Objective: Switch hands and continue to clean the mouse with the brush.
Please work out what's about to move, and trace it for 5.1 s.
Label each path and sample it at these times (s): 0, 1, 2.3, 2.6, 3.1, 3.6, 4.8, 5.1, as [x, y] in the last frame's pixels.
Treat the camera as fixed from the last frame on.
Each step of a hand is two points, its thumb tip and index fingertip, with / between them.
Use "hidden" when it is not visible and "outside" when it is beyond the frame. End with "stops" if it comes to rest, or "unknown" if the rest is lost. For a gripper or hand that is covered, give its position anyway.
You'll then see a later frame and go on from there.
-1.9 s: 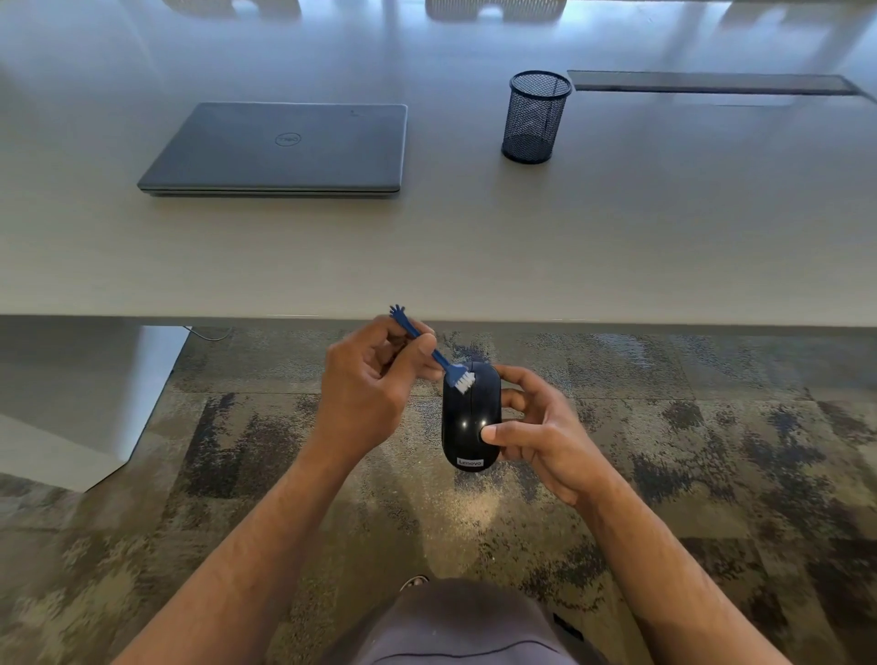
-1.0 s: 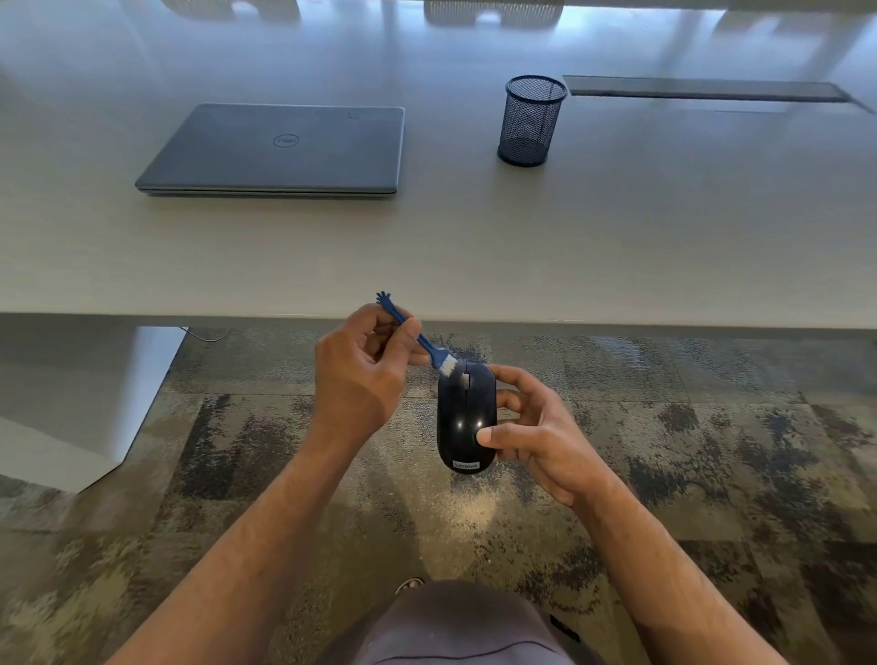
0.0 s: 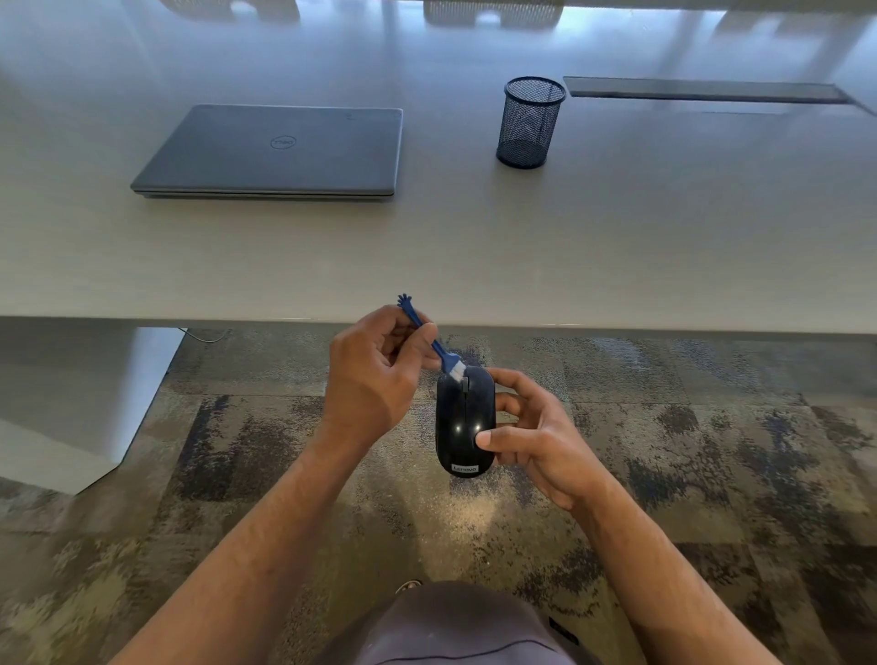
black computer mouse: [466, 421] [458, 424] [464, 421] [462, 428] [465, 427] [465, 429] [456, 434] [449, 433]
small blue cleaning brush: [432, 339] [449, 343] [432, 349] [449, 335] [437, 331] [440, 363] [408, 350] [418, 350]
left hand: [432, 325]/[431, 324] [451, 333]/[449, 330] [436, 335]/[437, 335] [449, 322]/[450, 324] [437, 319]/[438, 318] [439, 351]/[441, 350] [409, 335]/[408, 336] [416, 332]/[413, 338]
right hand: [477, 443]/[476, 378] [471, 444]/[467, 379] [476, 442]/[472, 379] [474, 447]/[469, 384] [478, 448]/[472, 384] [477, 448]/[473, 384] [469, 457]/[466, 389] [459, 456]/[457, 388]

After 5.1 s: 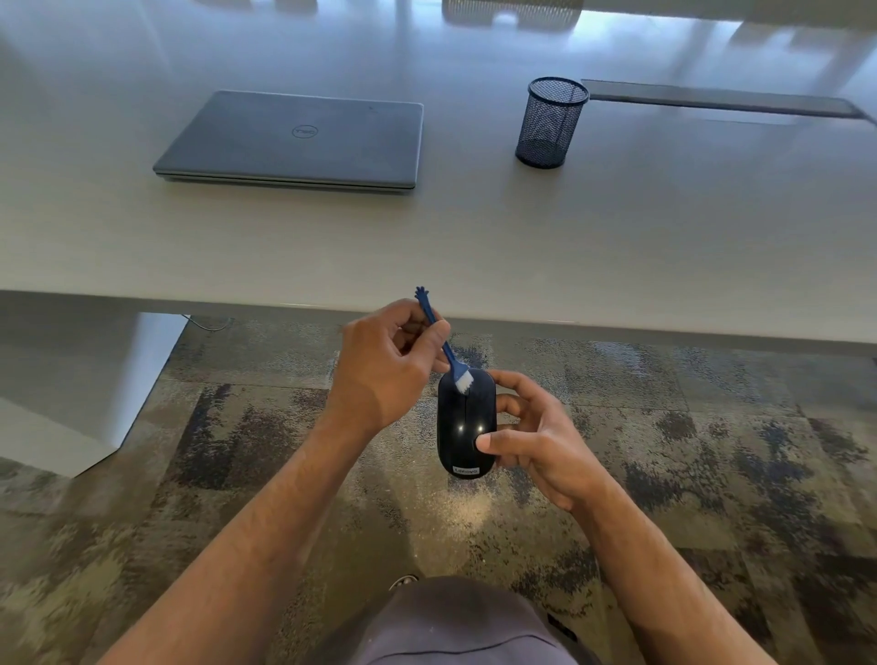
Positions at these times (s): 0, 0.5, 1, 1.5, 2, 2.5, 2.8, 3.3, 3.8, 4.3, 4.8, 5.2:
black computer mouse: [467, 424] [466, 425] [472, 422] [467, 422] [470, 425] [474, 428] [475, 431] [476, 429] [486, 422] [485, 420] [481, 418] [477, 420]
small blue cleaning brush: [443, 340] [430, 334] [453, 351] [451, 334] [456, 346] [455, 360] [457, 350] [457, 350] [485, 376] [483, 361] [475, 352] [461, 336]
left hand: [440, 322]/[438, 328] [431, 319]/[431, 324] [454, 340]/[455, 342] [452, 322]/[453, 321] [452, 334]/[457, 327] [455, 347]/[466, 345] [458, 341]/[464, 338] [455, 342]/[463, 337] [484, 367]/[489, 363] [482, 356]/[492, 349] [475, 348]/[483, 338] [462, 326]/[466, 318]
right hand: [478, 447]/[476, 381] [479, 446]/[475, 380] [481, 443]/[480, 379] [478, 444]/[476, 380] [484, 445]/[481, 381] [486, 449]/[480, 385] [488, 449]/[482, 386] [490, 448]/[484, 385] [499, 441]/[495, 380] [497, 441]/[494, 379] [492, 438]/[490, 378] [488, 441]/[486, 379]

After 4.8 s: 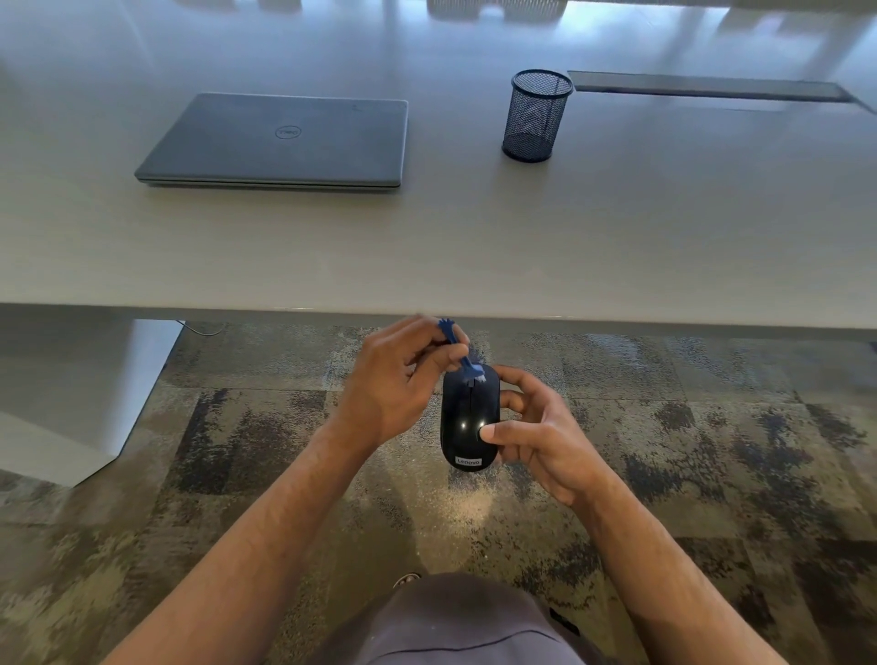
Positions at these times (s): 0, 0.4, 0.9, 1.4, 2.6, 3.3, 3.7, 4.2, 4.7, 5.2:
small blue cleaning brush: [460, 351] [445, 335] [449, 353] [441, 344] [446, 344] [463, 358] [458, 352] [450, 344] [459, 340] [449, 361]
left hand: [460, 346]/[468, 336] [446, 325]/[450, 316] [448, 342]/[455, 339] [439, 332]/[441, 328] [445, 335]/[443, 329] [458, 355]/[458, 345] [453, 348]/[455, 335] [452, 339]/[452, 330] [457, 336]/[460, 326] [448, 353]/[452, 341]

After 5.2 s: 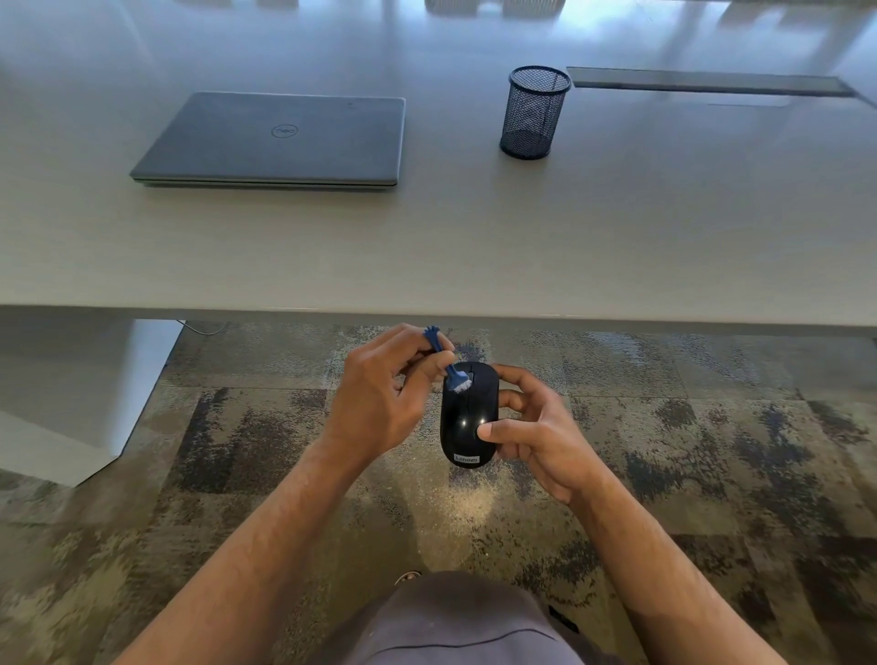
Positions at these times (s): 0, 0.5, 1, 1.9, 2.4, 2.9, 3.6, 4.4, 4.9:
small blue cleaning brush: [445, 361] [434, 347] [447, 350] [442, 331] [448, 357] [434, 343] [465, 354] [418, 340] [421, 362]
left hand: [445, 353]/[448, 341] [432, 345]/[436, 334] [448, 342]/[454, 331] [441, 322]/[447, 311] [447, 348]/[452, 339] [433, 332]/[435, 323] [459, 341]/[467, 333] [415, 329]/[417, 326] [419, 350]/[424, 346]

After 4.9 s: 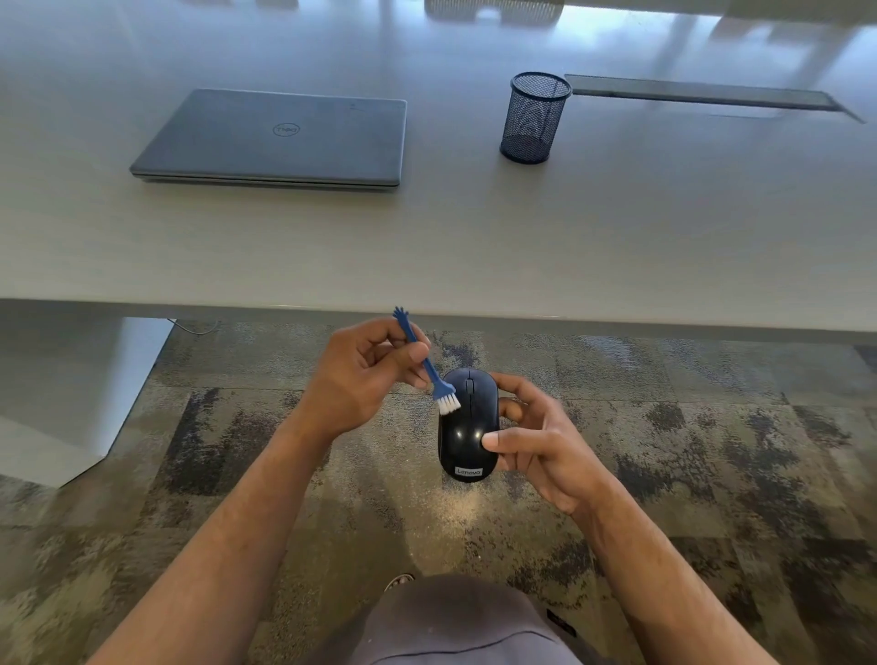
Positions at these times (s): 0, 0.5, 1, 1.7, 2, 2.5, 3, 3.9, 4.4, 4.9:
small blue cleaning brush: [425, 361] [441, 361] [456, 350] [479, 385] [433, 351] [444, 349] [475, 342] [458, 348] [469, 368] [441, 361]
left hand: [423, 349]/[428, 345] [441, 351]/[447, 348] [461, 340]/[464, 335] [480, 374]/[482, 366] [432, 345]/[436, 338] [453, 346]/[452, 339] [476, 331]/[476, 329] [458, 341]/[467, 335] [465, 362]/[473, 352] [440, 362]/[446, 350]

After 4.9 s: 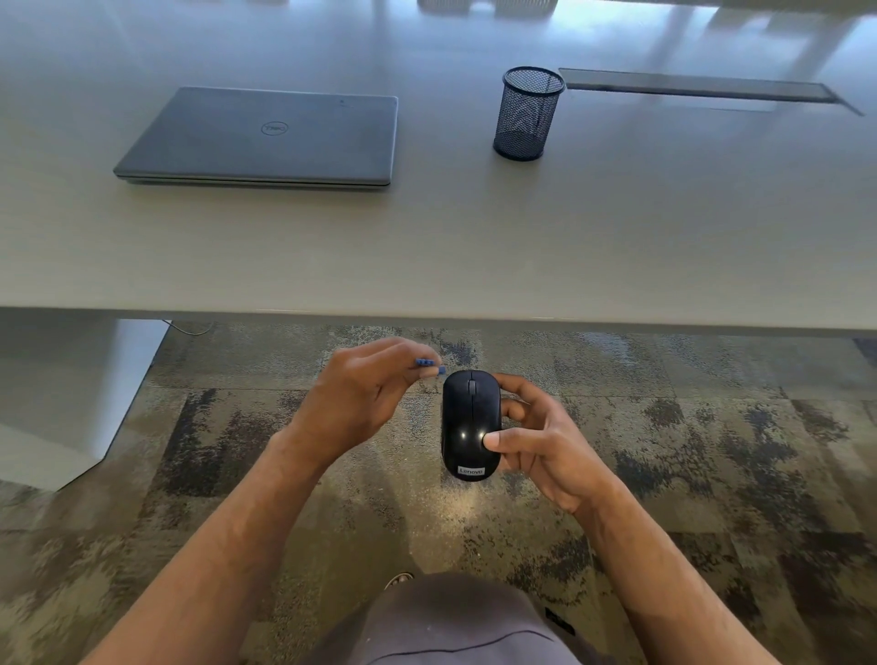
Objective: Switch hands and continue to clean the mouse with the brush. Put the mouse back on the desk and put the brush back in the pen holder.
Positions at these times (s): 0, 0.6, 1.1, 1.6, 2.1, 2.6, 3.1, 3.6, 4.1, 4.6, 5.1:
black computer mouse: [471, 425] [465, 419] [453, 396] [438, 369] [454, 325] [479, 222] [469, 183] [473, 191] stops
small blue cleaning brush: [432, 366] [430, 331] [415, 305] [386, 289] [379, 236] [388, 168] [394, 159] [404, 163] [464, 113] [519, 29] [523, 106]
left hand: [430, 367]/[436, 354] [433, 322]/[439, 315] [407, 290]/[408, 289] [373, 267]/[375, 270] [370, 220]/[373, 226] [377, 154]/[384, 161] [382, 146]/[389, 154] [393, 151]/[399, 161] [456, 98]/[459, 107] [519, 19]/[519, 25] [525, 48]/[517, 76]
right hand: [482, 445]/[476, 383] [477, 438]/[472, 376] [465, 417]/[460, 352] [446, 390]/[448, 329] [468, 341]/[466, 284] [489, 223]/[481, 197] [476, 182]/[467, 167] [483, 182]/[486, 173] [516, 192]/[524, 188] [515, 198]/[522, 199] [512, 196]/[521, 198]

